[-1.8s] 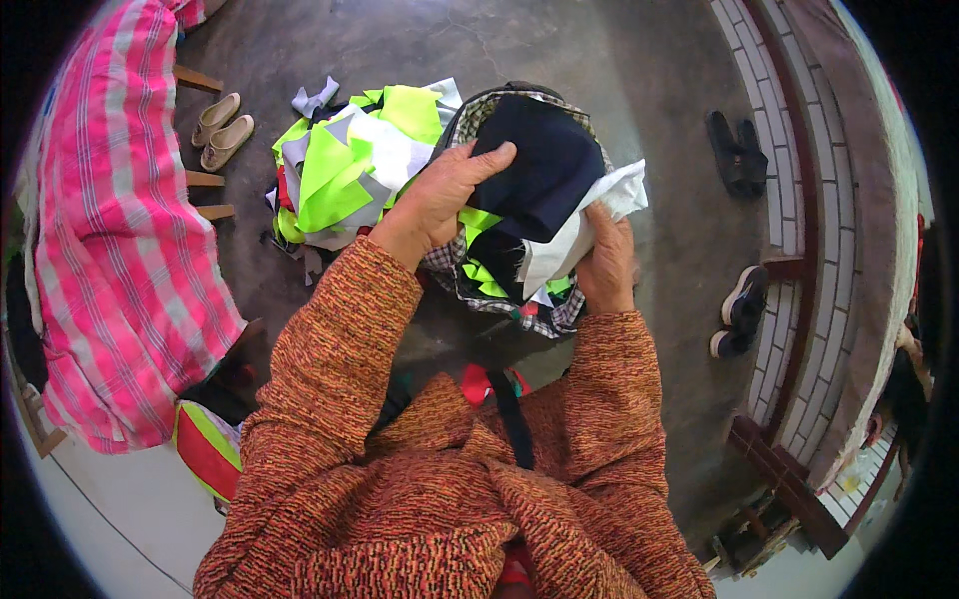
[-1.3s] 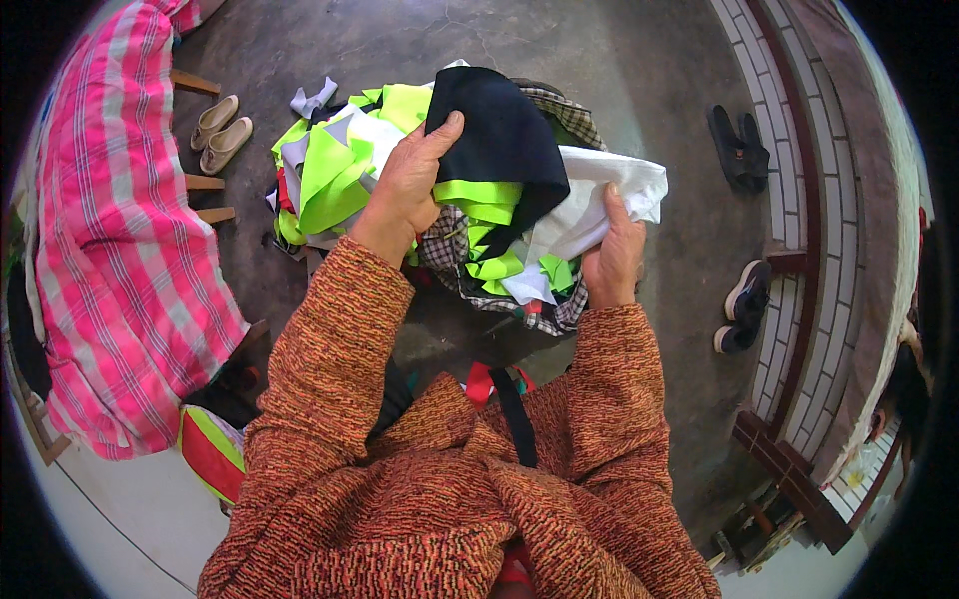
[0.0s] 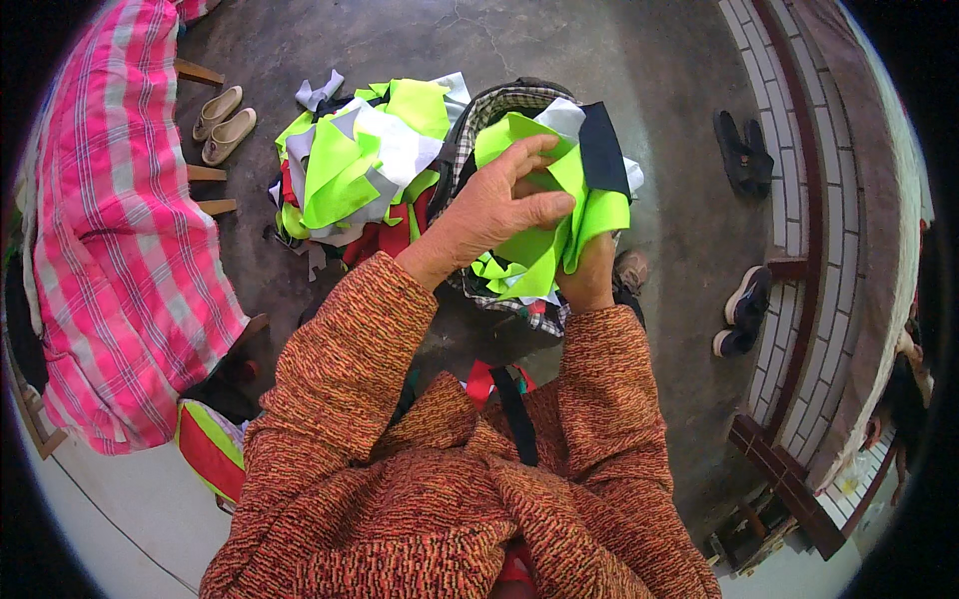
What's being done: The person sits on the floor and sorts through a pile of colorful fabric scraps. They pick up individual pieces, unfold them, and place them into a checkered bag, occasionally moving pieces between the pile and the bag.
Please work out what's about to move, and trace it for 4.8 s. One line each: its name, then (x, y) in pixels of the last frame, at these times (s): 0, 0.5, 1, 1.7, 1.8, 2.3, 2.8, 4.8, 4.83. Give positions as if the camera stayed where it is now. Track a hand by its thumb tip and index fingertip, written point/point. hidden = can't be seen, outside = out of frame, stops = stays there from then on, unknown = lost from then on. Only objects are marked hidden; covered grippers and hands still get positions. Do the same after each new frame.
bunch of navy, white and neon fabric scraps: (566, 177) (557, 178) (571, 182) (549, 169) (552, 169) (550, 179) (516, 159) (364, 152) (364, 152)
left hand: (568, 196)/(559, 144) (568, 237)/(552, 188) (492, 149)/(513, 139) (434, 109)/(465, 93) (443, 113)/(472, 100) (506, 140)/(538, 142) (498, 156)/(495, 114) (427, 137)/(423, 100) (428, 135)/(423, 99)
right hand: (581, 206)/(561, 177) (532, 226)/(548, 188) (567, 220)/(594, 186) (660, 209)/(634, 173) (662, 211)/(634, 173) (527, 213)/(544, 165) (541, 239)/(591, 145) (508, 213)/(526, 191) (501, 215)/(517, 192)

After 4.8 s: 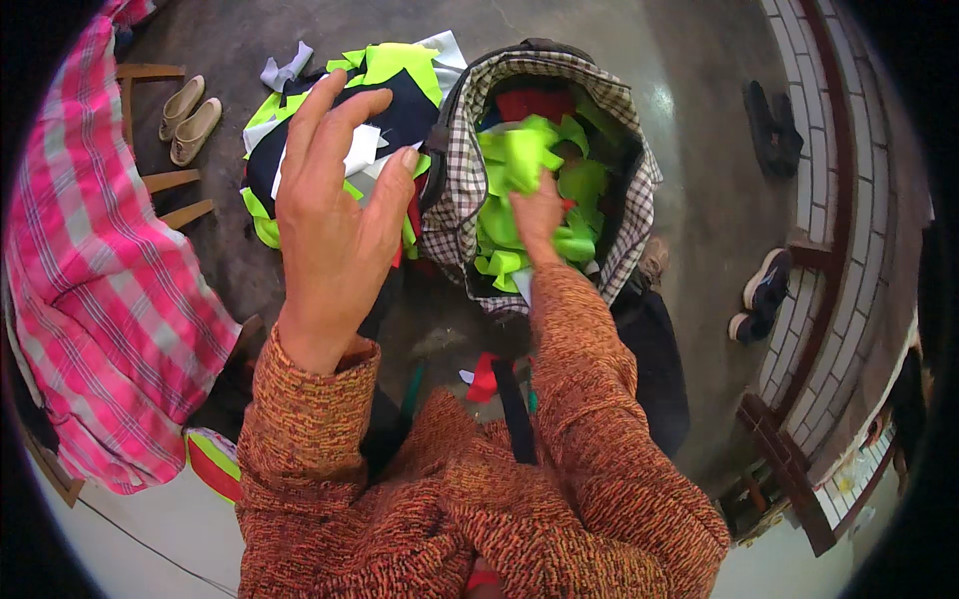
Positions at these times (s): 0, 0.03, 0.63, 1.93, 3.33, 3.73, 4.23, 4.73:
bunch of neon, grey, red and black fabric scraps: (521, 162) (513, 158) (566, 167) (530, 136) (576, 156) (584, 166) (597, 158) (575, 143)
left hand: (397, 155)/(383, 102) (398, 153)/(384, 101) (416, 142)/(392, 96) (559, 205)/(573, 180) (484, 156)/(541, 139) (486, 190)/(540, 172) (589, 273)/(582, 182) (534, 216)/(525, 157)
right hand: (515, 194)/(535, 169) (506, 198)/(524, 171) (574, 212)/(588, 186) (659, 293)/(692, 278) (702, 214)/(679, 179) (694, 220)/(671, 189) (692, 235)/(662, 196) (643, 219)/(664, 187)

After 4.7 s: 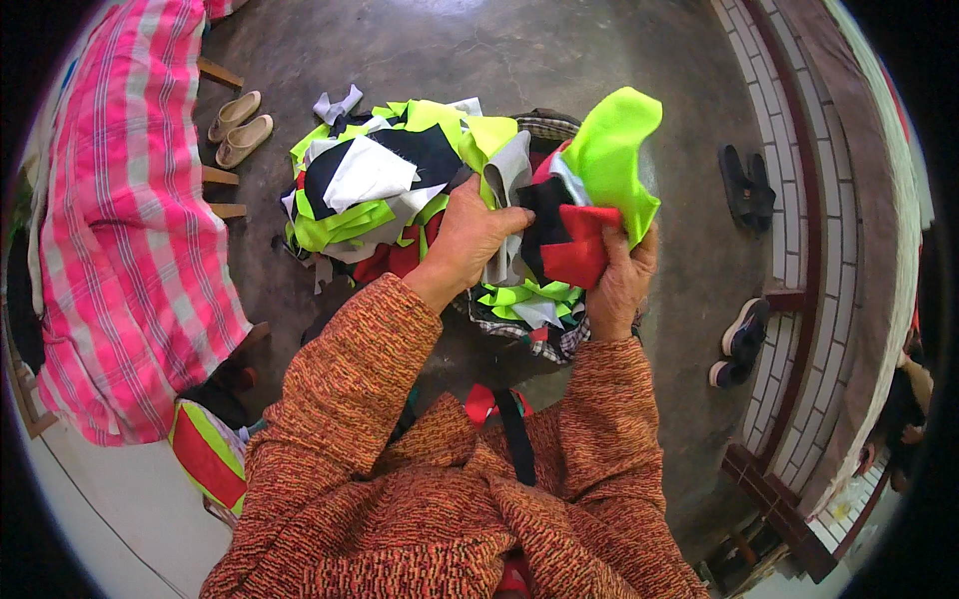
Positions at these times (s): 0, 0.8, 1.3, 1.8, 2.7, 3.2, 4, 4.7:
bunch of neon, grey, red and black fabric scraps: (566, 192) (550, 171) (353, 151) (355, 180) stops
bunch of neon and navy scraps with white strip: hidden hidden hidden hidden hidden (536, 236) (548, 236) (592, 221)
left hand: (533, 216)/(529, 180) (524, 199)/(513, 151) (317, 153)/(291, 124) (303, 172)/(278, 127) (395, 136)/(398, 112) (429, 160)/(437, 136) (451, 160)/(451, 137) (494, 190)/(500, 162)
right hand: (609, 224)/(625, 203) (539, 259)/(589, 205) (583, 227)/(603, 199) (586, 225)/(606, 197) (551, 240)/(569, 223) (488, 254)/(513, 216) (573, 246)/(578, 227) (614, 248)/(619, 228)

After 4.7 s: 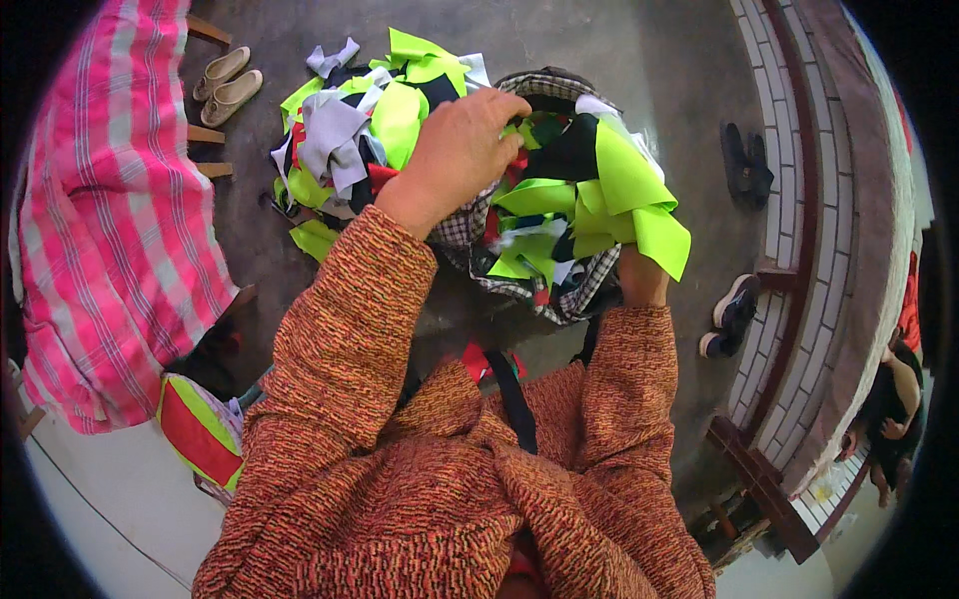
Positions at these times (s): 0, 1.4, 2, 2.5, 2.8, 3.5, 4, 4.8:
bunch of neon and navy scraps with white strip: (607, 180) (563, 167) (575, 172) (574, 170) (571, 171) (580, 151) (603, 174) (590, 180)
left hand: (515, 139)/(523, 111) (538, 100)/(551, 110) (572, 145)/(556, 144) (594, 170)/(585, 153) (566, 139)/(567, 132) (589, 200)/(599, 165) (610, 199)/(588, 122) (563, 157)/(559, 141)
right hand: (628, 208)/(633, 189) (652, 184)/(647, 176) (631, 183)/(618, 170) (617, 183)/(611, 163) (629, 188)/(617, 170) (651, 182)/(616, 148) (641, 184)/(614, 154) (613, 183)/(620, 158)

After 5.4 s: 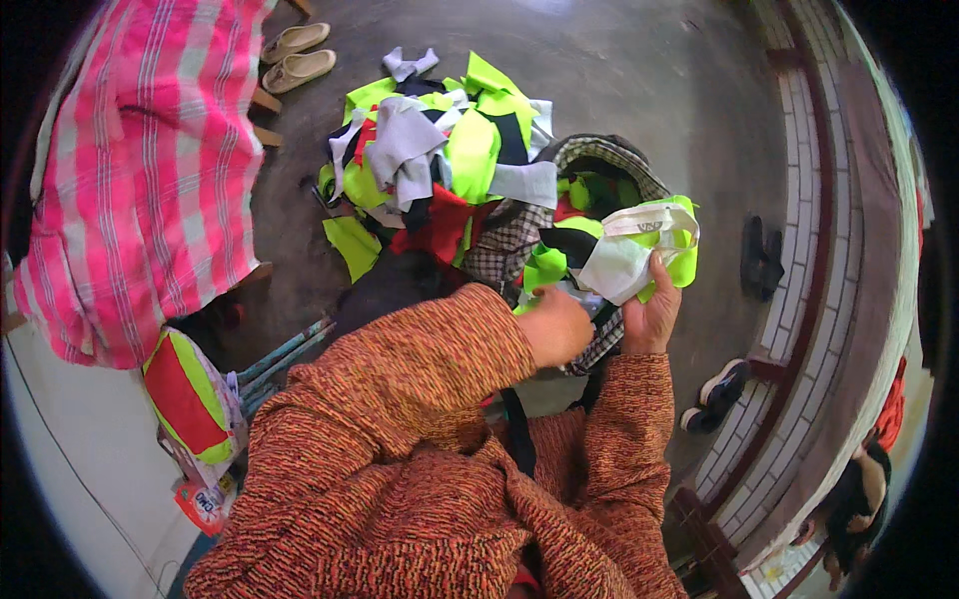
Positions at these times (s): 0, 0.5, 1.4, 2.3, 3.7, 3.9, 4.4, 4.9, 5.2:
bunch of neon and navy scraps with white strip: (632, 247) (447, 132) (430, 153) stops
bunch of neon and blue fabric scraps: hidden hidden hidden (637, 267) (650, 260) (651, 269) (659, 247) (649, 269) (647, 269)
left hand: (559, 346)/(561, 335) (561, 382)/(566, 361) (552, 362)/(553, 345) (576, 334)/(574, 320) (637, 201)/(638, 211) (636, 199)/(638, 206) (621, 200)/(609, 165) (639, 282)/(646, 241) (616, 217)/(627, 218)
right hand: (655, 253)/(665, 233) (494, 163)/(488, 147) (522, 276)/(559, 236) (635, 263)/(636, 252) (702, 297)/(684, 258) (700, 291)/(677, 250) (667, 267)/(682, 249) (663, 264)/(659, 261) (674, 270)/(670, 241)

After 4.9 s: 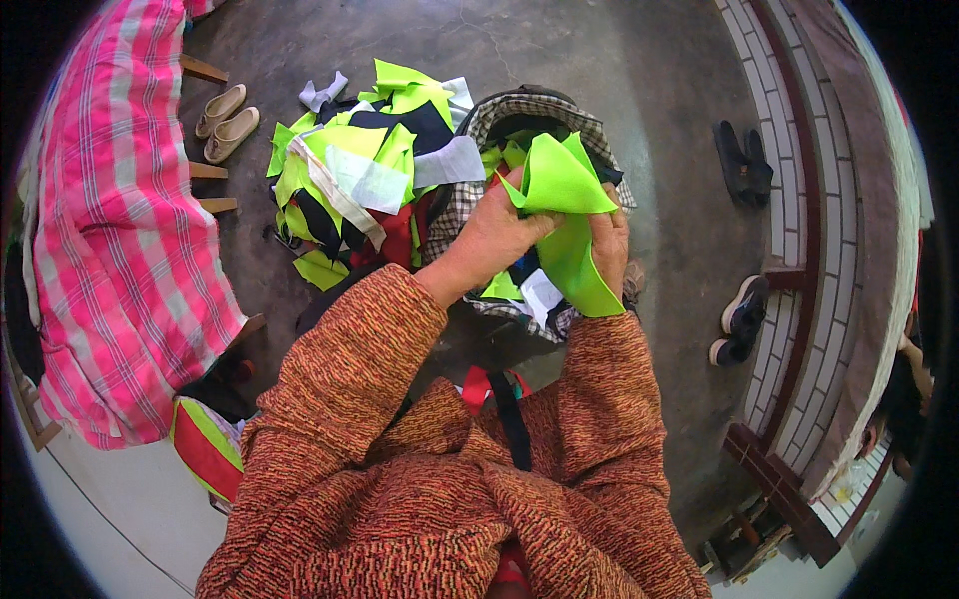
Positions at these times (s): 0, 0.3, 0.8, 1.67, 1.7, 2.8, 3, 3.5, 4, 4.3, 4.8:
bunch of neon and blue fabric scraps: (569, 207) (571, 209) (576, 209) (549, 196) (550, 196) (562, 194) (538, 181) (452, 142) (312, 167) stops
left hand: (564, 225)/(562, 179) (513, 165)/(534, 162) (546, 212)/(550, 181) (486, 155)/(503, 141) (485, 155)/(505, 142) (503, 151)/(523, 155) (532, 178)/(531, 161) (420, 133)/(410, 106) (379, 117)/(351, 72) (414, 113)/(395, 77) (426, 149)/(424, 108)
right hand: (585, 197)/(580, 195) (606, 199)/(595, 170) (633, 197)/(605, 169) (628, 186)/(588, 178) (626, 186)/(587, 178) (613, 189)/(587, 166) (538, 206)/(542, 180) (601, 185)/(573, 171) (606, 184)/(607, 176) (562, 211)/(576, 204) (534, 250)/(582, 243)

